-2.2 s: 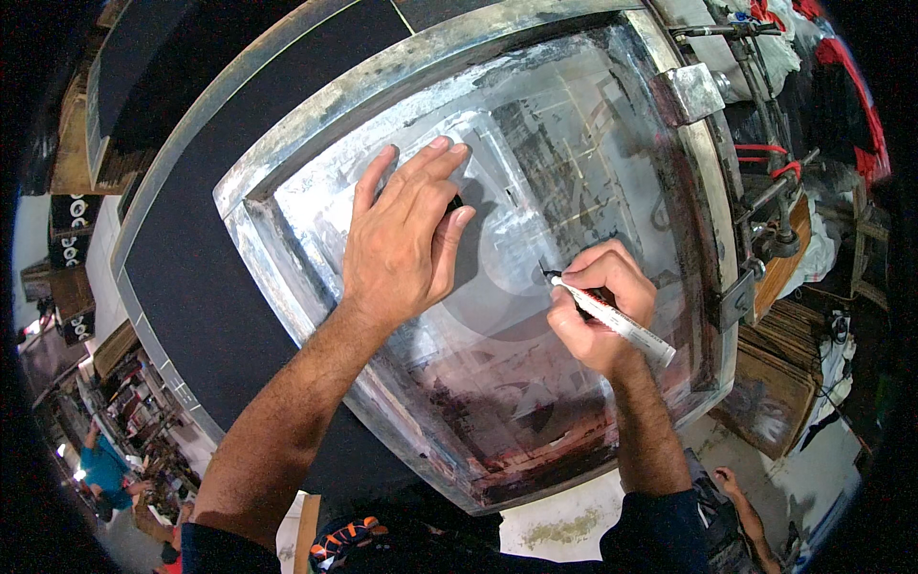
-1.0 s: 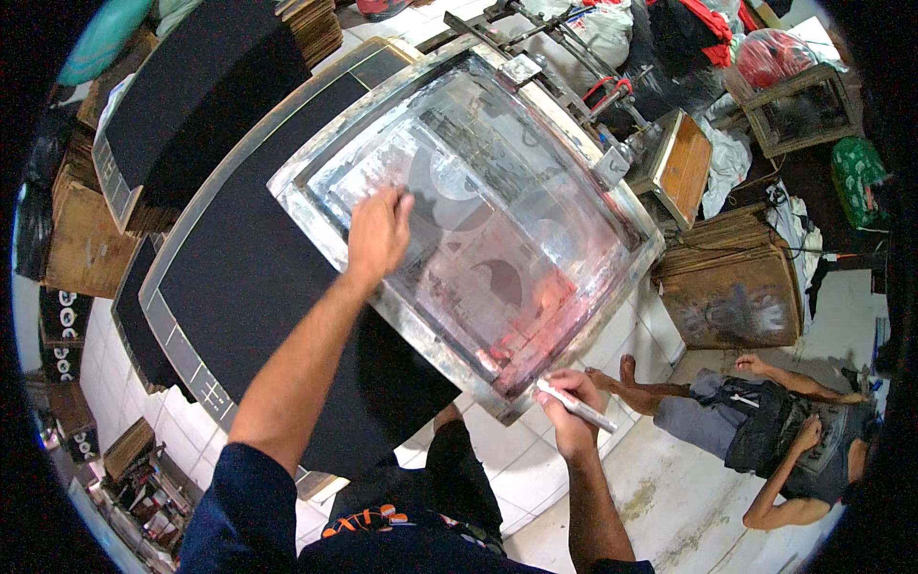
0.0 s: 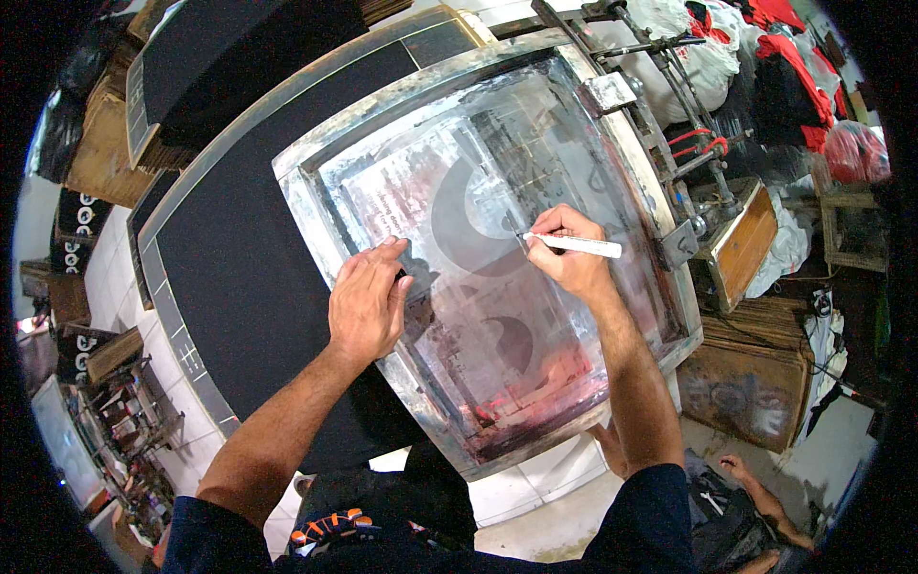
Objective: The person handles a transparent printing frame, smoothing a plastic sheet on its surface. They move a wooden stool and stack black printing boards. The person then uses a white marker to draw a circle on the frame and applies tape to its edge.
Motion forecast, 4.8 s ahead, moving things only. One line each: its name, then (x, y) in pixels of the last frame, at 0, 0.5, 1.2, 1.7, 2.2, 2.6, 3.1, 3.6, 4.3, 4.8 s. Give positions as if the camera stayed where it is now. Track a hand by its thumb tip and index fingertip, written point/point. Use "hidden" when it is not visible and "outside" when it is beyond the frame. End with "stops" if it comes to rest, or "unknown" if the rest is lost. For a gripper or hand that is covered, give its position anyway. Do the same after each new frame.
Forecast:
white marker: (575, 245) (575, 247) (582, 247) (552, 368) outside outside outside outside hidden hidden
black marker cap: hidden (401, 273) (400, 275) (418, 271) (357, 536) outside outside outside hidden hidden
left hand: (403, 278)/(406, 244) (400, 278)/(406, 246) (408, 282)/(403, 257) (418, 277)/(413, 258) (354, 547)/(375, 537) outside outside outside outside outside
right hand: (532, 240)/(541, 235) (534, 243)/(543, 237) (544, 257)/(554, 251) (512, 367)/(520, 352) outside outside outside outside unknown

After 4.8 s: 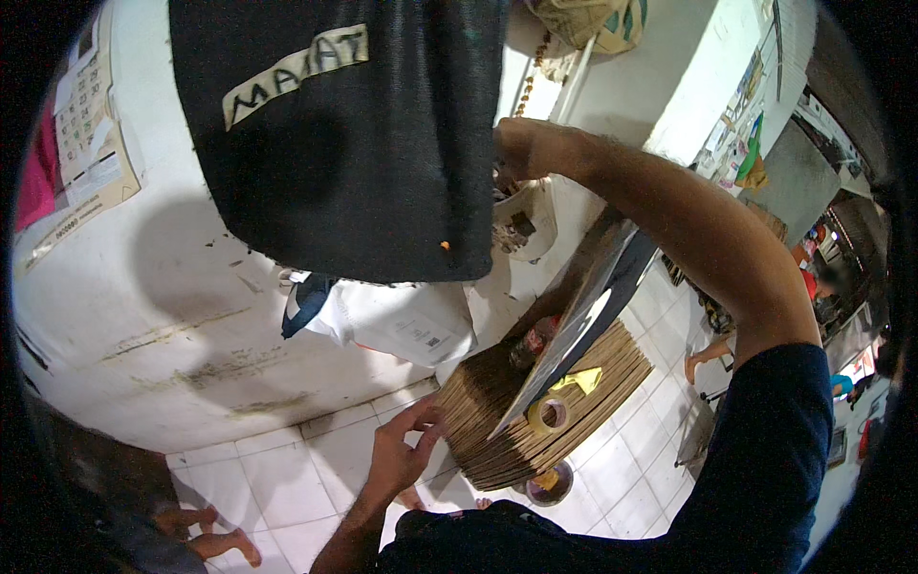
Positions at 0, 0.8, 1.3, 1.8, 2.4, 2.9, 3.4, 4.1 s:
white marker: (636, 197) (688, 318) (705, 360) (642, 374) (628, 389) (508, 153) hidden hidden
black marker cap: (577, 218) (613, 333) (569, 362) (565, 378) (553, 386) hidden hidden hidden
roll of clear packing tape: (549, 413) (549, 413) (549, 413) (549, 413) (549, 413) (549, 413) (549, 413) (541, 503)
left hand: (442, 428)/(434, 394) (599, 344)/(623, 311) (559, 379)/(579, 343) (551, 389)/(573, 352) (551, 391)/(574, 352) (478, 402)/(420, 327) (384, 457)/(354, 419) (584, 542)/(507, 538)
right hand: (504, 179)/(501, 169) (713, 326)/(706, 303) (731, 377)/(736, 354) (670, 391)/(674, 363) (649, 402)/(648, 383) (517, 162)/(509, 149) (682, 377)/(657, 367) (576, 503)/(560, 499)

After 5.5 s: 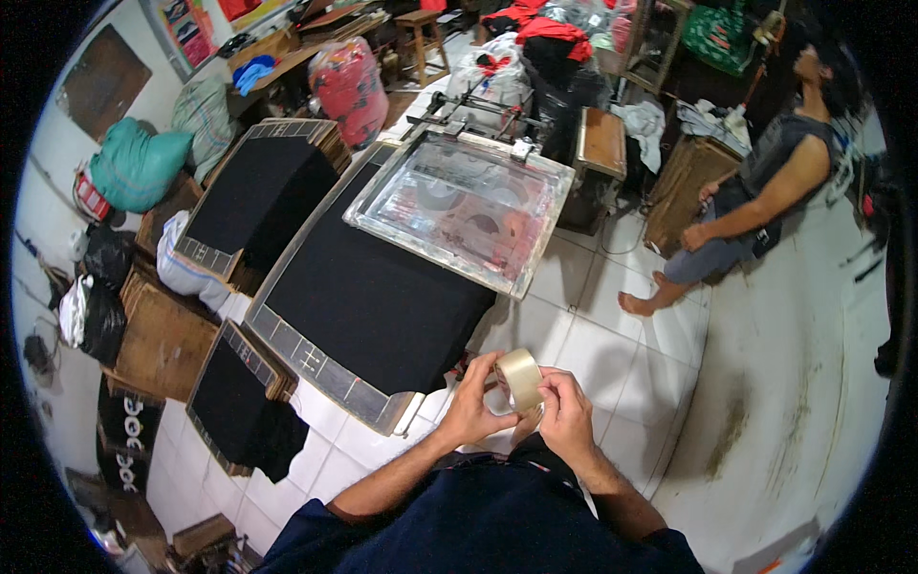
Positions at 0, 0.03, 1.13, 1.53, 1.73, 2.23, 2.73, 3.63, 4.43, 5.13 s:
screen printing frame: (459, 205) (459, 205) (463, 204) (490, 85) (532, 19) (540, 45) (543, 93) (543, 77) stops
roll of clear packing tape: (514, 382) (517, 375) (319, 279) (393, 219) (434, 172) (475, 134) (497, 82) (536, 51) (587, 13) (619, 30)
left hand: (523, 419)/(507, 354) (528, 406)/(510, 343) (288, 292)/(290, 297) (353, 228)/(356, 233) (399, 174)/(397, 178) (452, 130)/(451, 134) (478, 79)/(478, 81) (509, 48)/(507, 52) (453, 14)/(452, 15) outside
right hand: (546, 394)/(546, 387) (546, 382)/(546, 374) (545, 275)/(530, 267) (608, 96)/(594, 63) (620, 4)/outside (622, 13)/(622, 16) (618, 47)/(627, 58) (534, 43)/(530, 30) (583, 4)/(582, 4) (623, 25)/(619, 20)

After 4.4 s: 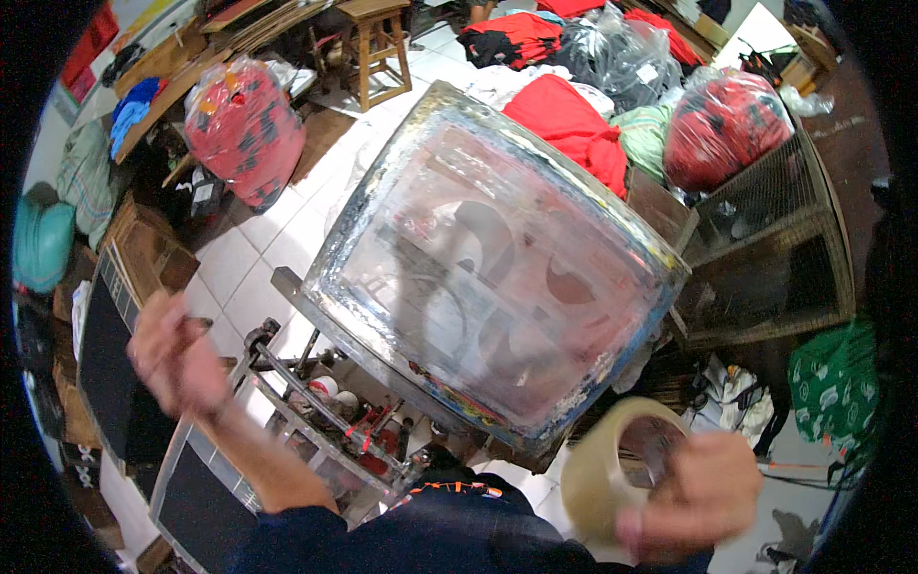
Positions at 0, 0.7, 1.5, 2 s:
roll of clear packing tape: (628, 471) (662, 536) (543, 403) hidden
strip of clear tape: hidden hidden (202, 502) outside
right hand: (624, 513)/(623, 515) outside (548, 438)/(541, 413) (537, 448)/(541, 430)

